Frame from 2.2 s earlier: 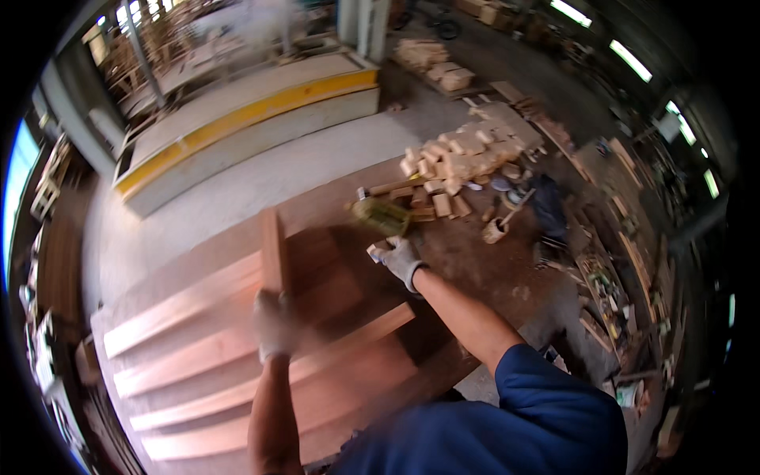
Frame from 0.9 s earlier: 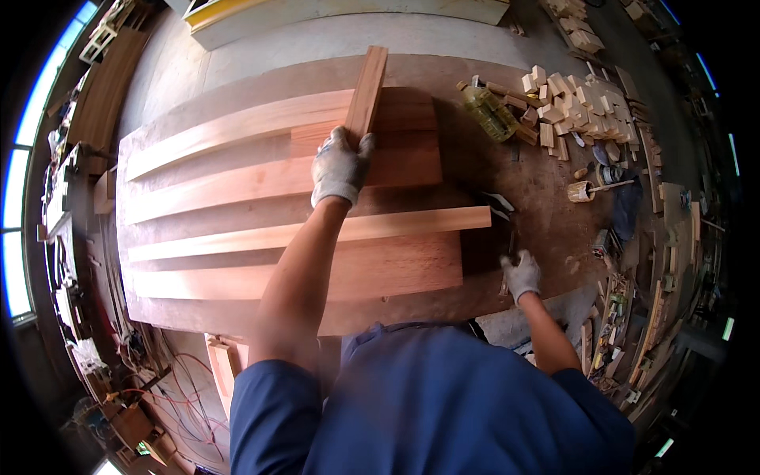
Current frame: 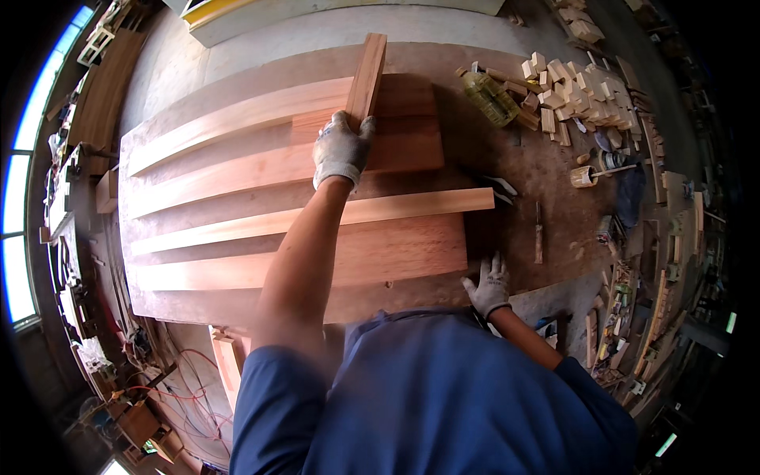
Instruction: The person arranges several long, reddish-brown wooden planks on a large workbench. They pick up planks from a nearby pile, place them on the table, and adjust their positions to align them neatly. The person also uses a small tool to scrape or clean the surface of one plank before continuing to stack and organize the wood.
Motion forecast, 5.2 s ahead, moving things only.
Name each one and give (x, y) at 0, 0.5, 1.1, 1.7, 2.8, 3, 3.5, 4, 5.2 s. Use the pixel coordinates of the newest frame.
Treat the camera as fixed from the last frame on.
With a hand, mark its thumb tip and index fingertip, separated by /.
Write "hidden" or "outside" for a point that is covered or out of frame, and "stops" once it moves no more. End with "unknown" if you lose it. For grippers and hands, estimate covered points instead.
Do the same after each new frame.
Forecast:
short thick reddish wooden board: (363, 93) (364, 97) (336, 118) (284, 288) (244, 397) (263, 391) (229, 380) (192, 363) (148, 346)
left hand: (372, 120)/(347, 125) (380, 130)/(349, 125) (331, 148)/(313, 129) (307, 352)/(290, 325) (253, 406)/(249, 404) (275, 397)/(271, 400) (237, 385)/(239, 387) (197, 366)/(199, 371) (151, 353)/(151, 356)
right hand: (466, 280)/(489, 256) (463, 281)/(486, 256) (459, 277)/(483, 250) (465, 280)/(485, 246) (297, 288)/(295, 269) (269, 267)/(257, 244) (238, 272)/(225, 238) (192, 280)/(181, 245) (175, 274)/(175, 245)

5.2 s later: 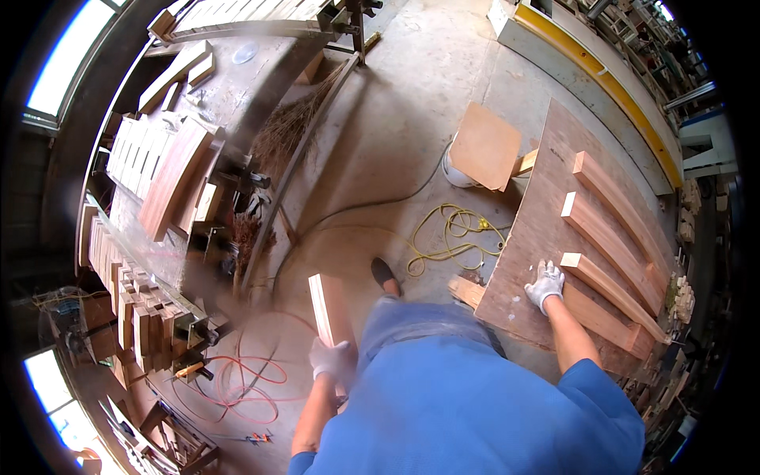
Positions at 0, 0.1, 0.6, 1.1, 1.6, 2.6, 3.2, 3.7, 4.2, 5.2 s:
short thick reddish wooden board: (334, 327) (329, 324) (331, 277) (351, 148) (291, 52) (282, 0) (266, 17) (261, 10) outside outside
left hand: (347, 344)/(327, 343) (345, 342)/(325, 341) (346, 307)/(320, 301) (348, 180)/(327, 176) (301, 68)/(279, 73) (284, 10)/(265, 13) (272, 14)/(241, 27) (270, 15)/(242, 24) (296, 5)/(269, 2) outside
right hand: (527, 287)/(545, 260) (528, 287)/(544, 259) (529, 287)/(543, 264) (516, 290)/(530, 276) (491, 224)/(492, 226) (485, 126)/(486, 127) (458, 4)/(463, 10) outside outside outside

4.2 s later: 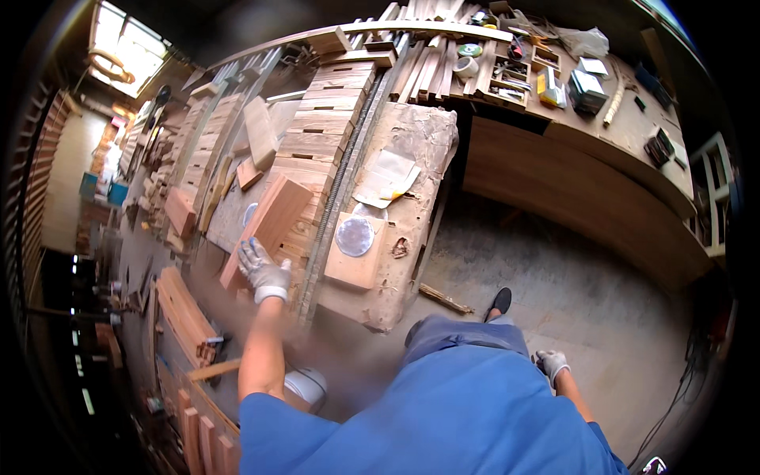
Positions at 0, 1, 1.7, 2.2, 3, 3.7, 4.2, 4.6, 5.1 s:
bundle of pale wooden sticks: hidden (443, 11) (443, 11) (443, 11) (440, 15) (413, 9) (368, 66) (356, 105) (388, 156)
single pale wooden stick: hidden hidden outside outside outside outside outside (452, 5) (457, 11)
left hand: (288, 261)/(253, 239) (436, 235)/(427, 221) (424, 216)/(412, 211) (431, 196)/(420, 195) (433, 193)/(425, 192) (430, 201)/(424, 196) (380, 87)/(373, 98) (388, 139)/(369, 144) (422, 178)/(404, 179)
right hand: (537, 354)/(537, 358) (517, 207)/(522, 211) (453, 64)/(458, 62) (469, 48)/(474, 39) (422, 30)/(428, 37) (423, 29)/(421, 33) (433, 89)/(426, 96) (437, 30)/(445, 27) (450, 19)/(458, 24)

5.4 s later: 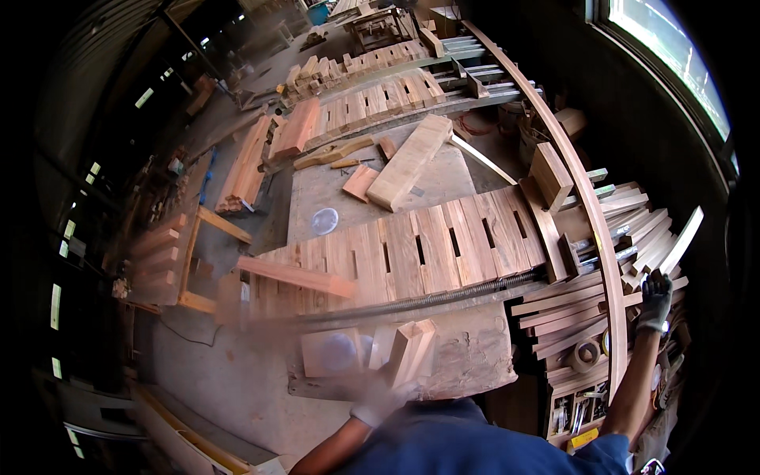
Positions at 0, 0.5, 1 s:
bundle of pale wooden sticks: (407, 355) (343, 346) (321, 354)
single pale wooden stick: (672, 256) (419, 309) (303, 343)
left hand: (413, 386)/(406, 367) (369, 365)/(370, 350) (340, 360)/(341, 343)
right hand: (665, 280)/(657, 273) (431, 357)/(433, 339) (355, 384)/(364, 352)

